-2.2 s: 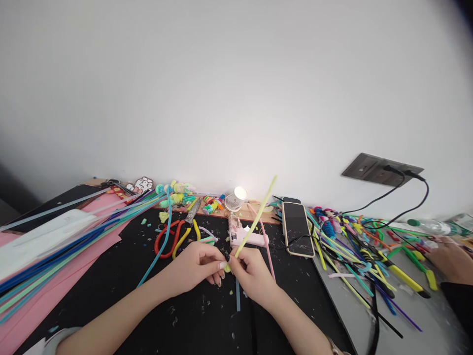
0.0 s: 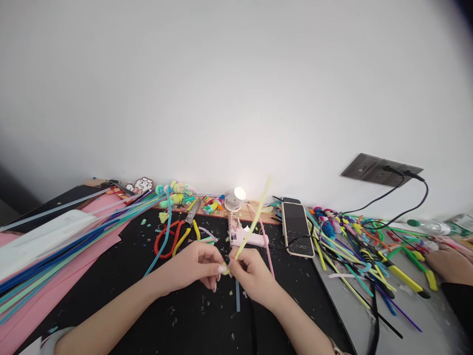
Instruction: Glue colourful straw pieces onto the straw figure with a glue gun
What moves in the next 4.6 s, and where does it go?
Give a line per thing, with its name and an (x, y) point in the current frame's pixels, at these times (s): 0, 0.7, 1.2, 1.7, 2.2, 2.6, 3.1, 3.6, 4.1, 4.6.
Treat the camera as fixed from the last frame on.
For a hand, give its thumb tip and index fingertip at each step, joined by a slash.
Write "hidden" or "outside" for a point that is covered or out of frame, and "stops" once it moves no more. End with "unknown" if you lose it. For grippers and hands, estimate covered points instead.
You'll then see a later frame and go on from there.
yellow pipe cleaner with coiled end: (253, 225) (238, 236) (271, 221) (278, 220) (277, 225) (281, 224) (291, 237) (281, 234) (279, 288) (271, 248)
green and teal pipe cleaner piece: (208, 240) (208, 240) (208, 240) (208, 238) (220, 254) (212, 237) (211, 239) stops
left hand: (231, 272)/(220, 274) (226, 304)/(211, 310) (210, 235)/(211, 230) (205, 244)/(212, 236) (220, 258)/(223, 250) (212, 240)/(211, 235) (227, 257)/(221, 266) (228, 261)/(217, 275) (225, 242)/(226, 250) (228, 255)/(221, 249)
right hand: (224, 259)/(235, 274) (211, 288)/(228, 302) (235, 244)/(240, 263) (239, 241)/(243, 261) (231, 249)/(234, 268) (236, 242)/(237, 261) (232, 249)/(232, 268) (232, 252)/(234, 278) (233, 252)/(225, 262) (240, 242)/(237, 257)

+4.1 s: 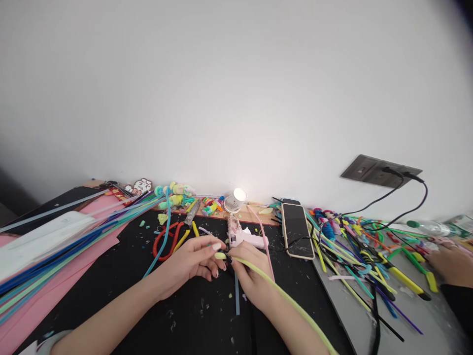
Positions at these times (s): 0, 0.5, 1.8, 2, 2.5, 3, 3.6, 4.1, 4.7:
yellow pipe cleaner with coiled end: (279, 291) (270, 250) (228, 207) (225, 212) (221, 207) (221, 207) (221, 209) (221, 210) (218, 207)
long pink pipe cleaner: (266, 243) (266, 243) (297, 251) (283, 256) stops
left hand: (224, 243)/(225, 251) (227, 257)/(221, 251) (216, 233)/(204, 234) (216, 233)/(205, 233) (209, 229)/(199, 225) (209, 231)/(200, 228) (212, 234)/(202, 230) (210, 235)/(201, 230) (204, 231)/(196, 226)
right hand: (232, 254)/(224, 264) (239, 244)/(236, 259) (260, 234)/(260, 251) (259, 241)/(256, 233) (251, 244)/(245, 230) (242, 247)/(238, 242) (239, 250)/(232, 247) (239, 249)/(233, 245) (239, 250)/(236, 252)

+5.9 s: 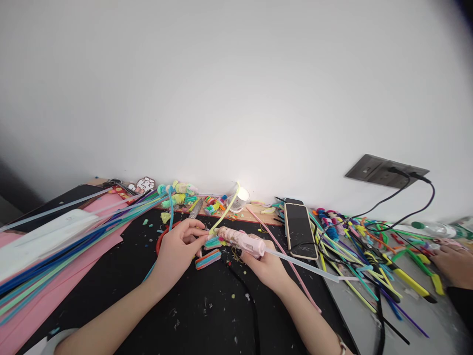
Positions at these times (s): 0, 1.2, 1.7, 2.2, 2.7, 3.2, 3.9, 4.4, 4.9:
yellow pipe cleaner with coiled end: (225, 209) (222, 205) (223, 205) (219, 199) (230, 207) (234, 240) (230, 241) (226, 244) (224, 243)
left hand: (210, 233)/(203, 231) (208, 228)/(198, 226) (211, 228)/(199, 226) (208, 224)/(197, 223) (213, 233)/(203, 231) (223, 248)/(213, 243) (219, 236)/(208, 233) (220, 236)/(207, 234) (225, 239)/(210, 236)
right hand: (243, 254)/(248, 258) (243, 253)/(246, 258) (241, 256)/(241, 259) (247, 246)/(243, 241) (258, 250)/(250, 233) (248, 242)/(237, 233) (243, 250)/(231, 245) (239, 254)/(225, 250) (235, 256)/(221, 253)

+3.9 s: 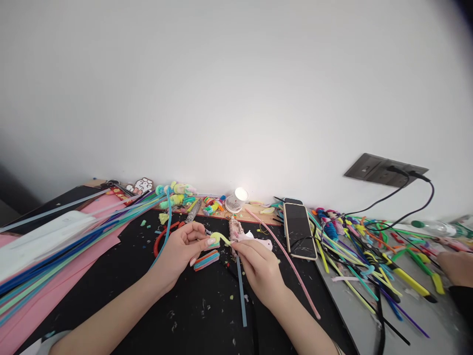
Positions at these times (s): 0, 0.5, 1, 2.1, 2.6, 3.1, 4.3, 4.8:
yellow pipe cleaner with coiled end: (228, 242) (224, 244) (222, 244) (224, 246) (225, 247) (224, 247) (224, 250) (224, 251)
left hand: (217, 237)/(205, 234) (218, 236)/(205, 235) (223, 240)/(208, 237) (223, 240)/(209, 242) (225, 245)/(212, 242) (225, 248)/(213, 240) (221, 248)/(221, 244) (221, 249)/(222, 245)
right hand: (241, 250)/(229, 246) (236, 254)/(223, 251) (233, 257)/(219, 254) (233, 253)/(223, 255) (230, 258)/(221, 259) (230, 259)/(222, 260) (226, 265)/(224, 265) (226, 265)/(225, 266)

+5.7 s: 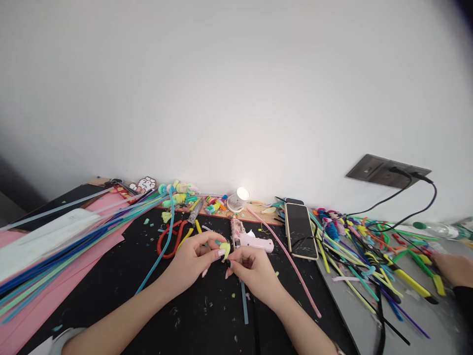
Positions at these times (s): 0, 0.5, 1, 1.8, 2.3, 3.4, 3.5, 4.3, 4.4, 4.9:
right hand: (226, 263)/(227, 263) (226, 265)/(226, 266) (226, 265)/(225, 268) (226, 266)/(225, 269) (226, 266)/(225, 270) (225, 266)/(224, 270) (225, 266)/(225, 270) (226, 266)/(224, 270) (227, 264)/(224, 266) (242, 247)/(232, 246)

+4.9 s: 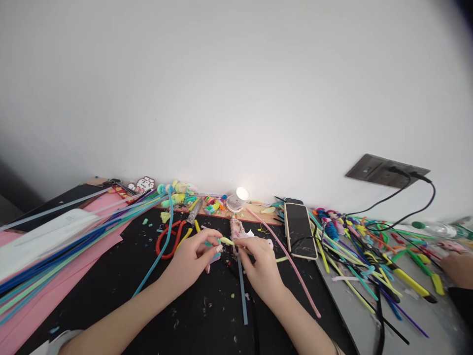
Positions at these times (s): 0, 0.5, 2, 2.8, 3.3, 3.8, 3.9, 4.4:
yellow pipe cleaner with coiled end: (231, 244) (228, 245) (256, 236) (244, 229) (212, 202) (198, 194) (202, 196) (202, 194)
left hand: (222, 246)/(221, 241) (219, 245)/(222, 237) (228, 256)/(229, 252) (231, 257)/(225, 259) (216, 231)/(211, 232) (215, 230)/(207, 228) stops
right hand: (242, 248)/(232, 246) (242, 249)/(230, 250) (240, 244)/(248, 261) (249, 240)/(247, 248) (255, 253)/(247, 235) (241, 243)/(238, 233) stops

